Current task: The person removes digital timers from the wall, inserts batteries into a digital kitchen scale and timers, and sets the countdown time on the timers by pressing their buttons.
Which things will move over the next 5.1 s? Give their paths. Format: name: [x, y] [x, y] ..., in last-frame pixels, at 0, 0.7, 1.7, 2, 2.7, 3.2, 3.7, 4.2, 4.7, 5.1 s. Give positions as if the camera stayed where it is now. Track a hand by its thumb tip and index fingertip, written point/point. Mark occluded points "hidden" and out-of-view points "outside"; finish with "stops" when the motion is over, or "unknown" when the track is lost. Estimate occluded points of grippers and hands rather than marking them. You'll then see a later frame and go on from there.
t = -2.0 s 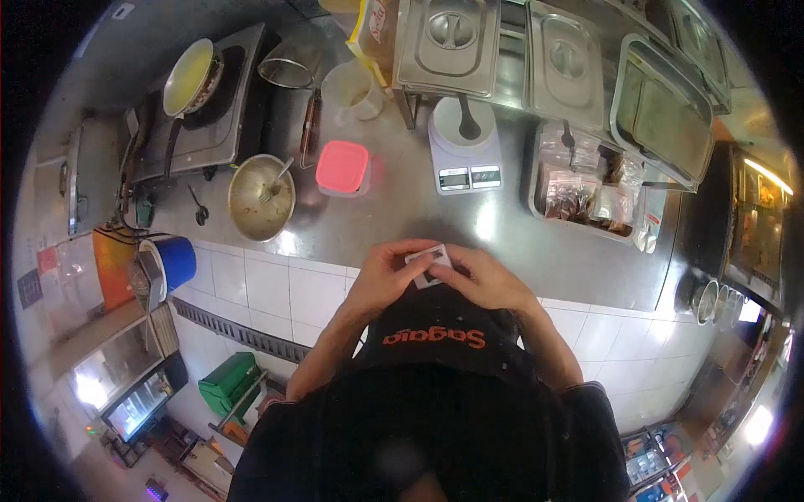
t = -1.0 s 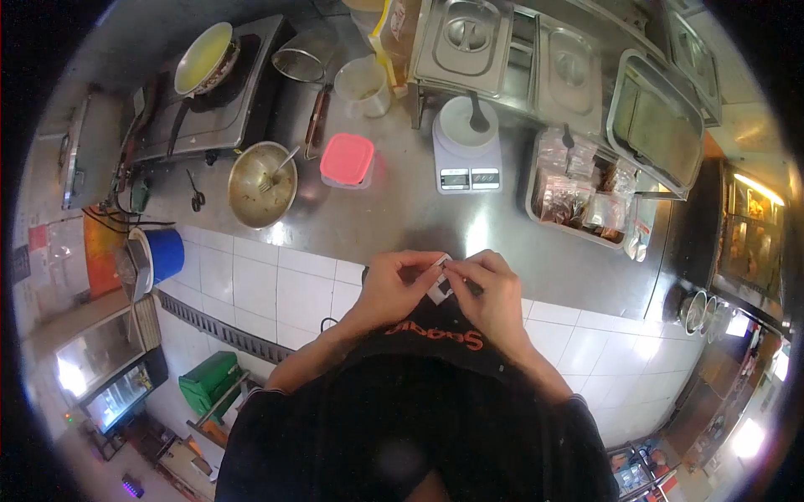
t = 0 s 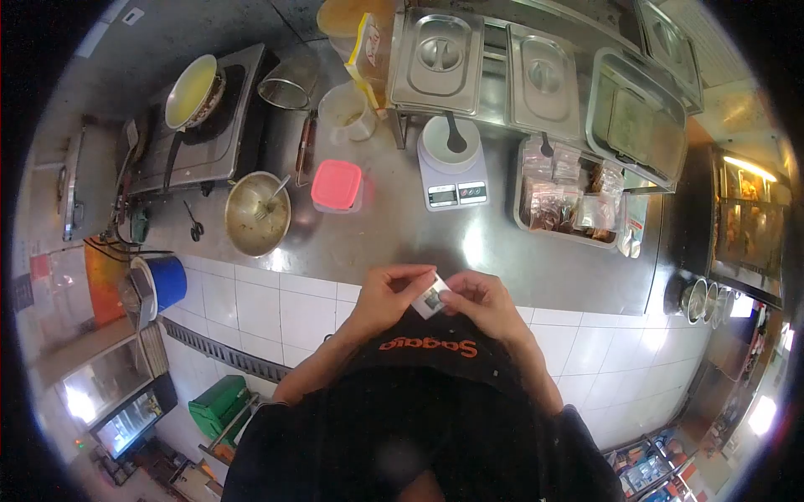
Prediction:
white digital timer: [431, 296] [449, 271] [447, 253] [433, 250] [421, 245] [431, 216] [437, 222] [433, 234] [396, 231] [393, 231]
left hand: [429, 281]/[433, 270] [438, 275]/[441, 251] [449, 264]/[451, 242] [425, 246]/[423, 231] [412, 237]/[423, 231] [417, 224]/[423, 195] [427, 237]/[430, 205] [419, 227]/[433, 208] [390, 226]/[391, 212] [412, 193]/[398, 177]
right hand: [445, 296]/[443, 291] [447, 265]/[445, 255] [452, 247]/[441, 244] [437, 247]/[435, 247] [431, 248]/[426, 239] [426, 216]/[426, 204] [438, 221]/[434, 214] [436, 232]/[429, 218] [433, 211]/[477, 185] [427, 210]/[483, 173]

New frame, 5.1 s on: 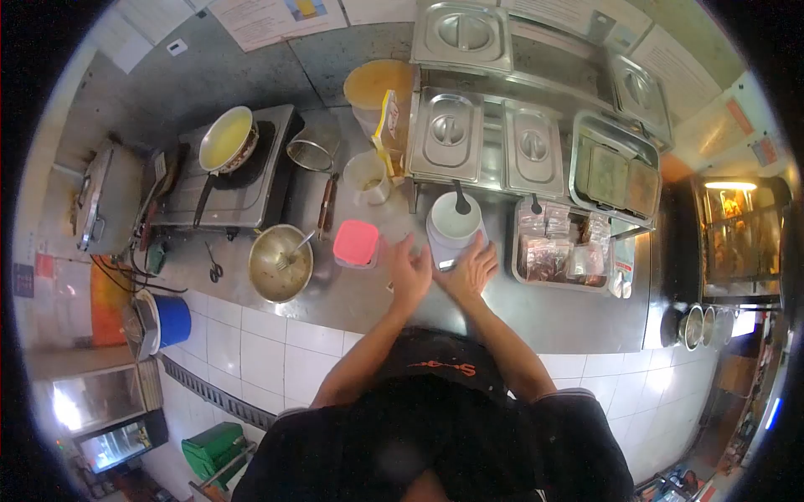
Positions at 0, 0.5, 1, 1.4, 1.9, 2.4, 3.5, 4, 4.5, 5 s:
white digital kitchen scale: [455, 236] [473, 284] [489, 280] [461, 289] [452, 294] [448, 291] [428, 287] [434, 296] [433, 305] [382, 307]
small white bowl: [456, 216] [428, 235] stops
white battery cover: hidden hidden [508, 265] [484, 278] [474, 288] [468, 286] [478, 306] stops
red battery: hidden hidden hidden hidden hidden hidden [442, 278] [458, 288] [459, 291] [468, 296]
left hand: [424, 251]/[412, 237] [413, 244]/[411, 241] [433, 272]/[433, 259] [444, 277]/[448, 264] [446, 299]/[432, 271] [445, 303]/[421, 269] [402, 278]/[399, 263] [415, 286]/[409, 268] [417, 294]/[408, 274] [355, 298]/[361, 290]
right hand: [436, 266]/[484, 233] [457, 321]/[506, 280] [528, 297]/[474, 279] [491, 308]/[470, 304] [481, 295]/[490, 289] [477, 292]/[483, 279] [496, 299]/[497, 302] [470, 289]/[469, 275] [464, 298]/[470, 289] [487, 293]/[491, 287]

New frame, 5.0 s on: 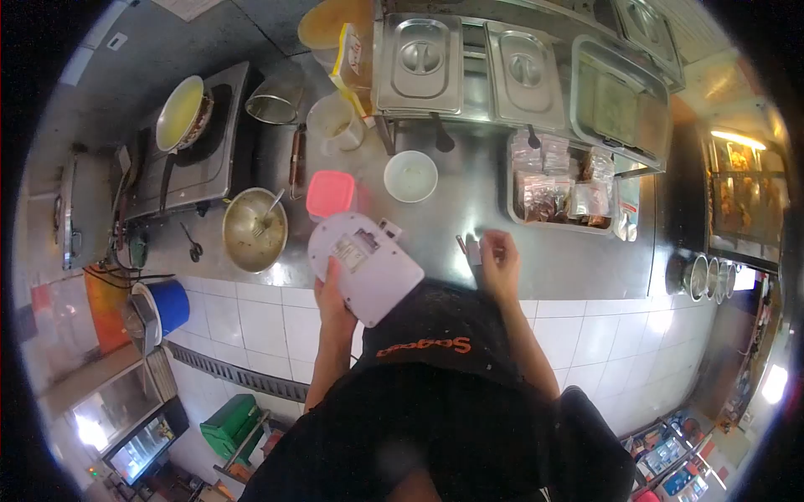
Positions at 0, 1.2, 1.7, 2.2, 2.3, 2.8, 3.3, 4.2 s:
white digital kitchen scale: [363, 266] [348, 271] [365, 264] [370, 264] [370, 266] [375, 267] [376, 266] [380, 271]
red battery: hidden [388, 232] [381, 250] [381, 247] [384, 249] [389, 251] [388, 250] [409, 258]
left hand: [333, 259]/[340, 248] [320, 267]/[322, 257] [343, 256]/[336, 239] [344, 255]/[341, 240] [347, 255]/[341, 240] [352, 258]/[344, 240] [351, 259]/[346, 240] [371, 274]/[344, 236]
right hand: [482, 240]/[486, 233] [397, 241]/[396, 230] [387, 251]/[385, 238] [392, 258]/[386, 239] [393, 257]/[386, 239] [394, 255]/[392, 241] [390, 259]/[397, 224] [434, 229]/[418, 219]

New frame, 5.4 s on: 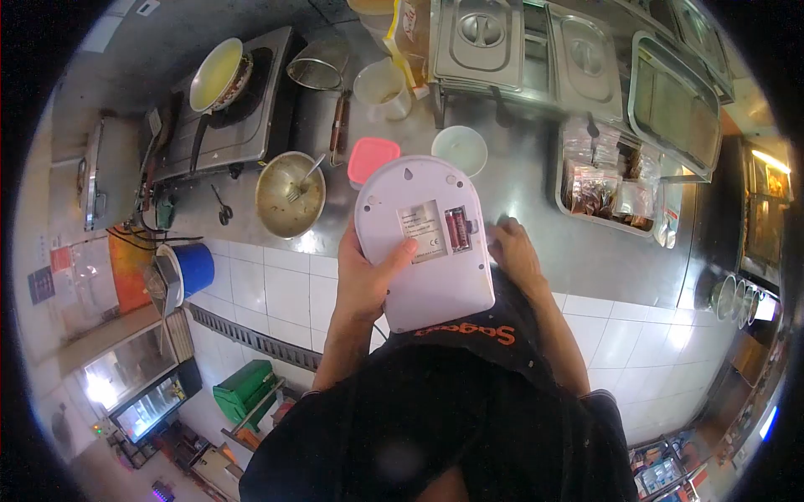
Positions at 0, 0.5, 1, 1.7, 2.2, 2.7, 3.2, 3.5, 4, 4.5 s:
white digital timer: hidden hidden hidden hidden hidden hidden [434, 211] [434, 211] [434, 211] [414, 211]
white digital kitchen scale: [425, 243] [427, 246] [427, 243] [435, 242] [441, 241] [449, 242] [508, 233] [512, 228] [504, 193] [496, 186]
white battery cover: hidden hidden [514, 223] [502, 224] [479, 228] [486, 231] hidden hidden hidden hidden
left hand: [414, 244]/[395, 207] [415, 247]/[395, 209] [415, 242]/[399, 208] [422, 236]/[409, 206] [432, 239]/[414, 202] [440, 246]/[422, 201] [490, 256]/[500, 225] [523, 249]/[537, 222] [405, 235]/[397, 227] [434, 211]/[403, 195]
right hand: [494, 246]/[493, 226] [490, 241]/[488, 235] [503, 235]/[508, 227] [516, 242]/[516, 223] [495, 246]/[497, 231] [498, 231]/[502, 209] [542, 241]/[532, 215] [536, 241]/[528, 219] [528, 178]/[548, 164] [517, 266]/[525, 252]

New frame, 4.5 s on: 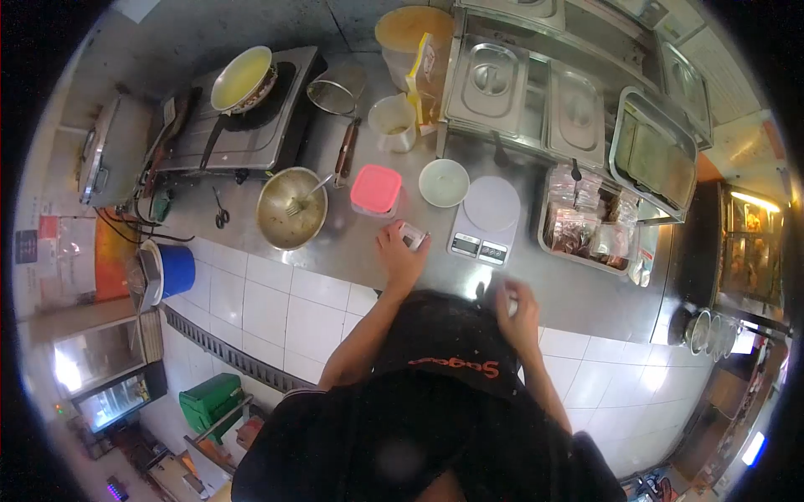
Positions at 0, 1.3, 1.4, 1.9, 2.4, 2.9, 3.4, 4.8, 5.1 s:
white digital timer: [411, 236] [141, 412] [137, 419] [125, 405] [109, 400] [108, 414] [103, 421] [139, 478] [143, 489]
red battery: [480, 291] [176, 372] [164, 374] [136, 391] [115, 381] [110, 397] [106, 406] [142, 471] [147, 482]
left hand: [426, 239]/[400, 222] [158, 390]/[159, 389] [153, 399]/[153, 395] [142, 396]/[140, 388] [121, 393]/[120, 388] [116, 405]/[115, 401] [109, 417]/[111, 413] [145, 478]/[148, 476] [146, 487]/[152, 488]
right hand: [500, 293]/[507, 281] [198, 356]/[194, 349] [166, 383]/[162, 376] [138, 394]/[134, 391] [118, 388]/[116, 388] [113, 403]/[112, 403] [108, 411]/[108, 411] [145, 472]/[145, 473] [150, 483]/[150, 487]

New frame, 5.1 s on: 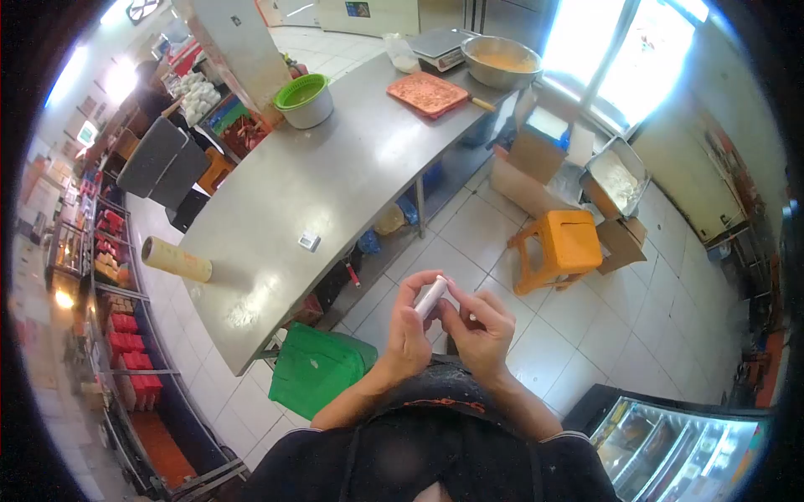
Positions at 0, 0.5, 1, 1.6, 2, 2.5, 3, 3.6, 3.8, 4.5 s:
white digital timer: [431, 299] [350, 197] [253, 164] [252, 159] [277, 161] [276, 177] [266, 177] [262, 182] [262, 184] [275, 167]
red battery: [472, 316] [391, 196] [284, 148] [273, 141] [297, 147] [292, 167] [269, 171] hidden hidden hidden
left hand: [406, 314]/[438, 276] [317, 196]/[355, 183] [223, 168]/[264, 155] [228, 159]/[251, 154] [268, 166]/[274, 162] [251, 183]/[273, 162] [245, 180]/[273, 160] [243, 183]/[271, 165] [243, 184]/[272, 166] [271, 171]/[263, 161]
right hand: [441, 308]/[448, 284] [363, 201]/[366, 191] [266, 156]/[273, 143] [262, 153]/[263, 150] [286, 160]/[287, 153] [300, 173]/[291, 159] [270, 174]/[268, 164] [259, 180]/[256, 171] [260, 187]/[256, 179] [287, 165]/[280, 169]

